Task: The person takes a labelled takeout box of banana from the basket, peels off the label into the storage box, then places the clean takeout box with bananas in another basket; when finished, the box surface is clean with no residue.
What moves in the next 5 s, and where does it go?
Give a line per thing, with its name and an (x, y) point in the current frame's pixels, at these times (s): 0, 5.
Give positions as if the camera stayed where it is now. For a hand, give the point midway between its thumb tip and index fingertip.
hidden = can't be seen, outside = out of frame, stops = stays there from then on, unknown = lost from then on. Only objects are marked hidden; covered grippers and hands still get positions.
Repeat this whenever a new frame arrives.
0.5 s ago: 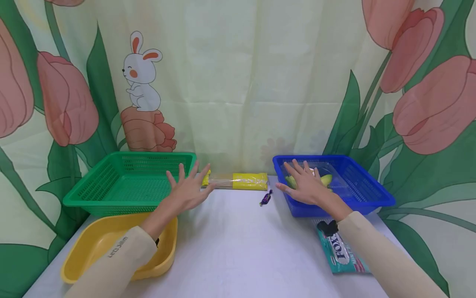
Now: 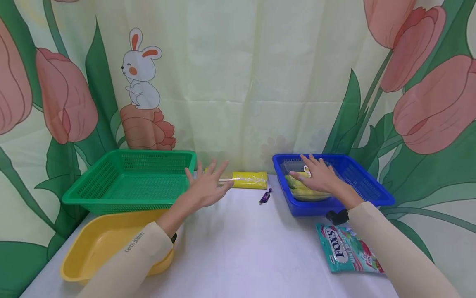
left hand: (232, 171) (278, 169)

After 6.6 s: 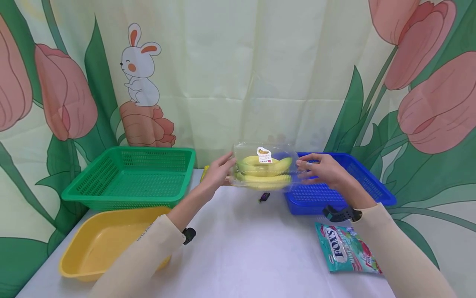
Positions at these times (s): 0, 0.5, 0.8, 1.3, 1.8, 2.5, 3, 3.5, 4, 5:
clear plastic takeout box of bananas: (264, 169) (251, 178) (247, 186) (242, 203) (240, 218) stops
white banana sticker label: (264, 156) (252, 164) (246, 173) (242, 190) (239, 205) (239, 209) stops
left hand: (236, 156) (221, 165) (217, 174) (212, 193) (211, 206) (212, 213) (213, 210) (221, 208) stops
right hand: (300, 163) (289, 172) (283, 180) (278, 199) (275, 213) (275, 218) (278, 213) (266, 200) (245, 195) (238, 203)

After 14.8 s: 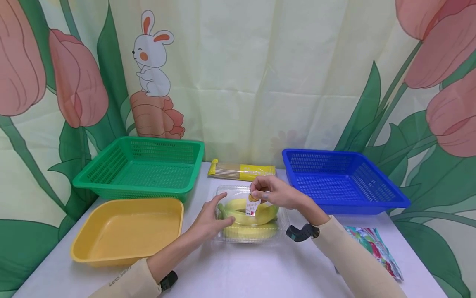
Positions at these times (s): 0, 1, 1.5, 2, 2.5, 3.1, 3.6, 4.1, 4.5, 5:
white banana sticker label: (253, 205) (249, 195) (241, 193) (221, 197) (198, 203) (182, 209) (171, 212) (164, 215) (157, 219) (146, 229)
yellow plastic storage tray: (130, 232) (130, 232) (130, 232) (130, 232) (130, 232) (130, 232) (134, 234) (137, 236) (140, 238) (144, 242)
left hand: (233, 207) (232, 205) (210, 200) (155, 197) (114, 200) (100, 204) unknown
right hand: (254, 196) (253, 192) (246, 190) (226, 192) (204, 201) (189, 205) (178, 207) (170, 211) (163, 215) (153, 224)

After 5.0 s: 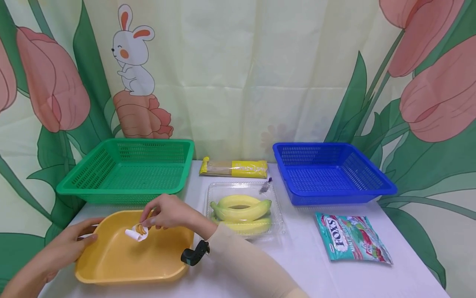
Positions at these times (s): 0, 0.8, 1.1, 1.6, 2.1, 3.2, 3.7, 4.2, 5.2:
white banana sticker label: (137, 233) (134, 236) (132, 240) (137, 243) (137, 242) (122, 230) stops
yellow plastic storage tray: (135, 247) (137, 248) (136, 248) (136, 248) (136, 248) (125, 239) (119, 235) stops
left hand: (102, 230) (103, 233) (103, 233) (103, 233) (101, 234) (86, 230) (79, 226) (76, 204) (198, 203)
right hand: (143, 227) (138, 231) (137, 235) (140, 240) (140, 239) (191, 207) (257, 195) (279, 200) (279, 205)

